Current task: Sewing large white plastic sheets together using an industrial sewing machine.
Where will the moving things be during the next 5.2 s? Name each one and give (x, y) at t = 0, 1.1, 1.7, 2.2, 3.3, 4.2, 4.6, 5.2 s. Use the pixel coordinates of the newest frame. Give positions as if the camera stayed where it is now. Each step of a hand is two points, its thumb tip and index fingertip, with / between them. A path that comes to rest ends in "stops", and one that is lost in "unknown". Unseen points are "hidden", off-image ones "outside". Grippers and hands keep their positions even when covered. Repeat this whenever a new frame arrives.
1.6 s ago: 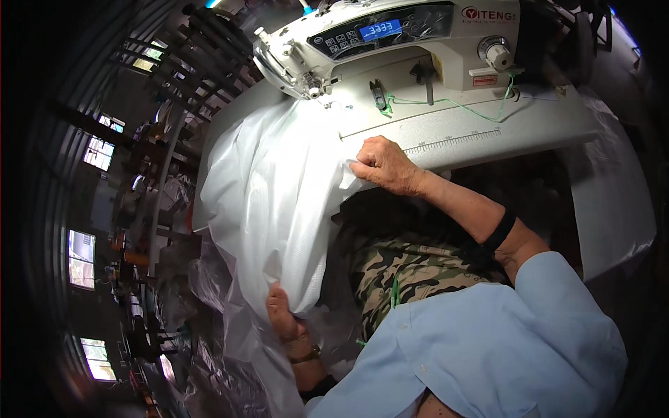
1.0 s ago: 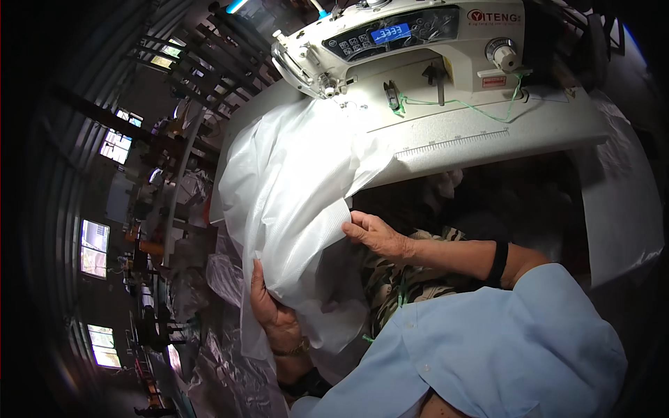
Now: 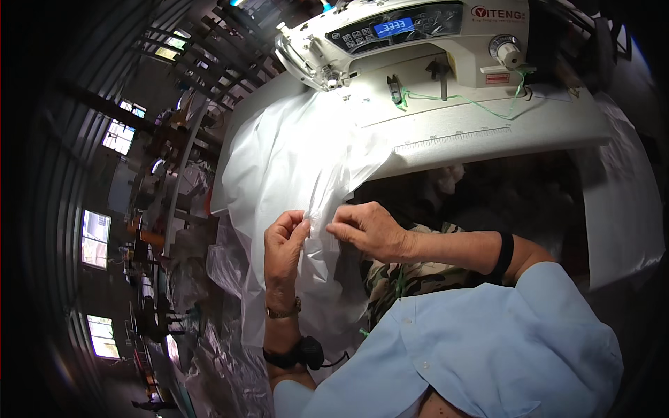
large white plastic sheets: (293, 193) (292, 186) (286, 188) (281, 199) (275, 213) (286, 212) (278, 227) (286, 223)
left hand: (308, 221)/(312, 216) (318, 200)/(325, 207) (325, 194)/(328, 205) (347, 195)/(337, 172) (338, 161)/(342, 172) (354, 188)/(356, 193) (352, 190)/(354, 197) (352, 193)/(335, 174)
right hand: (332, 237)/(339, 233) (323, 212)/(332, 219) (338, 221)/(342, 213) (379, 156)/(388, 145) (354, 180)/(349, 167) (358, 185)/(354, 178) (366, 181)/(354, 179) (358, 186)/(355, 181)

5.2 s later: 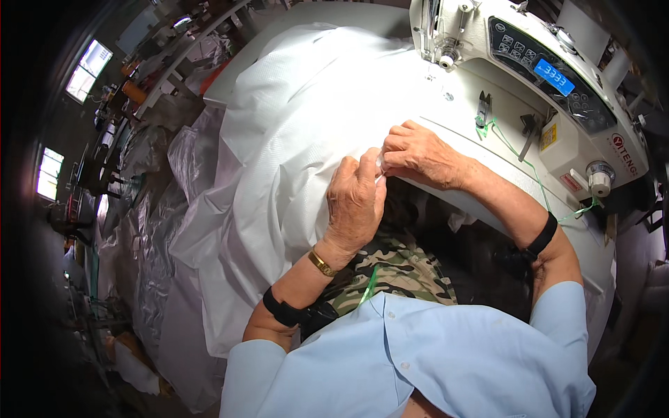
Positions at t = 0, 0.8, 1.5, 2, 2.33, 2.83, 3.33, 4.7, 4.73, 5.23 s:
large white plastic sheets: (287, 167) (289, 159) (318, 122) (313, 108) (307, 109) (303, 120) (307, 114) (324, 145) (324, 147) (279, 155)
left hand: (379, 180)/(378, 152) (377, 179)/(382, 159) (393, 176)/(390, 173) (403, 137)/(397, 136) (411, 106)/(404, 106) (403, 123)/(401, 123) (406, 110)/(402, 111) (309, 88)/(302, 81) (302, 90)/(297, 85) (145, 149)/(134, 139)
right hand: (389, 177)/(389, 170) (393, 154)/(404, 134) (404, 132)/(422, 112) (409, 120)/(418, 102) (420, 113)/(419, 103) (430, 106)/(421, 103) (424, 111)/(424, 103) (422, 116)/(422, 115) (426, 115)/(426, 115) (435, 154)/(438, 143)

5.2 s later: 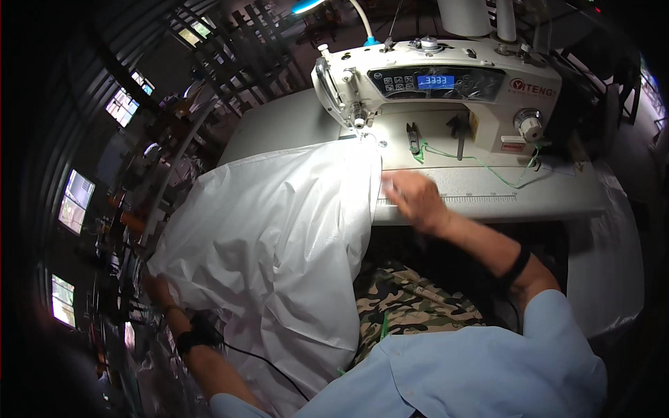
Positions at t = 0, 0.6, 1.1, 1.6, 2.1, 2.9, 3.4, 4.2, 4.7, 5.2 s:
large white plastic sheets: (282, 246) (259, 236) (246, 249) (194, 237) (218, 244) (308, 246) (293, 237) (298, 243) (298, 254) (302, 264)
right hand: (392, 193)/(391, 183) (270, 255)/(269, 248) (303, 281)/(318, 254) (279, 275)/(278, 251) (296, 254)/(301, 266) (353, 277)/(359, 282) (380, 142)/(385, 142) (379, 147)/(384, 153) (373, 270)/(371, 274) (416, 239)/(426, 232)

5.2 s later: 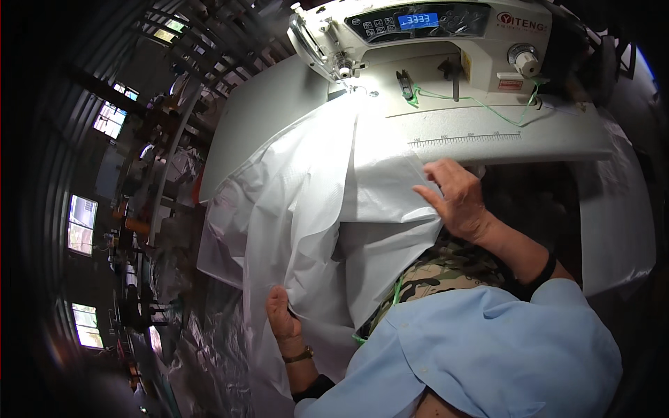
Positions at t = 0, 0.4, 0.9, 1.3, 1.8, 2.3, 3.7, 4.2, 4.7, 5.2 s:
large white plastic sheets: (303, 230) (305, 222) (308, 218) (307, 213) (315, 206) (314, 212) (323, 193) (322, 191) (308, 198) (319, 187)
left hand: (278, 287)/(288, 293) (302, 289)/(308, 294) (291, 261)/(280, 255) (329, 233)/(331, 234) (312, 219)/(317, 221) (309, 219)/(309, 222) (347, 221)/(349, 227) (349, 207)/(350, 213) (376, 212)/(371, 214) (365, 211)/(362, 222)
right hand: (419, 187)/(429, 178) (338, 232)/(344, 242) (346, 269)/(352, 268) (345, 261)/(361, 259) (352, 225)/(351, 205) (359, 241)/(366, 239) (353, 259)/(360, 251) (425, 196)/(436, 183) (386, 239)/(402, 241) (371, 256)/(381, 246)

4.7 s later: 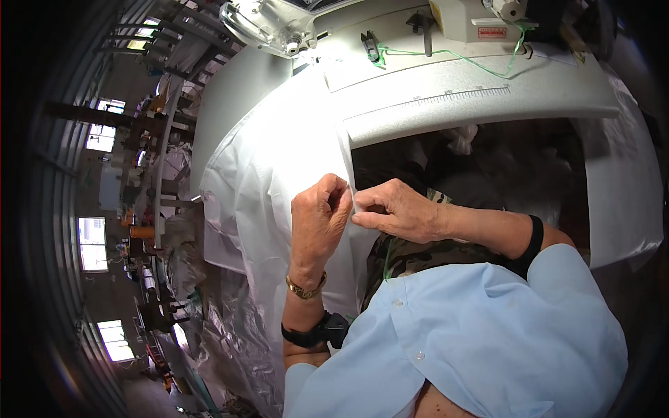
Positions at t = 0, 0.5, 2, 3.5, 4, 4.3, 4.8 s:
large white plastic sheets: (272, 188) (282, 174) (249, 186) (260, 187) (259, 189) (261, 190) (259, 197)
left hand: (346, 191)/(340, 194) (335, 191)/(333, 203) (331, 94)/(315, 99) (320, 88)/(326, 82) (320, 88)/(318, 83) stops
right hand: (359, 219)/(378, 219) (346, 239)/(356, 226) (330, 140)/(332, 134) (329, 92)/(330, 76) (328, 91)/(329, 79) (325, 96)/(327, 78) (326, 87)/(329, 76)

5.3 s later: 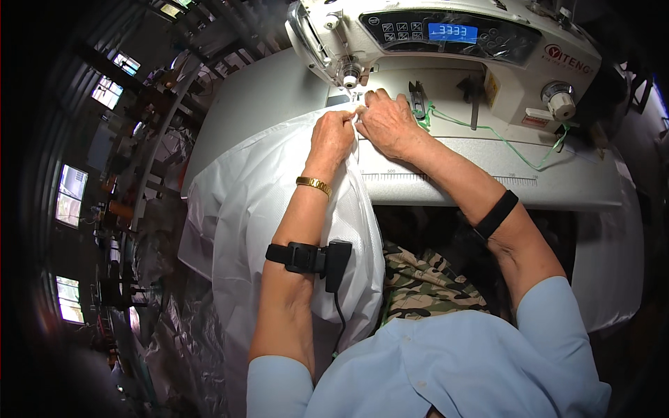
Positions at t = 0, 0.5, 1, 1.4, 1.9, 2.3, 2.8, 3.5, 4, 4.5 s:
large white plastic sheets: (261, 219) (265, 220) (271, 229) (282, 257) (283, 269) (290, 274) (291, 274) (293, 269) (295, 269) (292, 258)
left hand: (348, 121)/(352, 117) (345, 115)/(347, 109) (358, 133)/(345, 123) (375, 287)/(354, 274) (328, 297)/(321, 287) (334, 319)/(331, 312) (344, 302)/(337, 290) (345, 285)/(344, 289) (347, 280)/(348, 283) (337, 280)/(334, 286)
right hand: (361, 127)/(369, 115) (358, 122)/(368, 113) (372, 153)/(377, 140) (379, 269)/(383, 269) (374, 297)/(369, 296) (410, 256)/(417, 246) (350, 336)/(365, 345) (355, 301)/(366, 302) (351, 311)/(357, 305) (407, 263)/(414, 259)

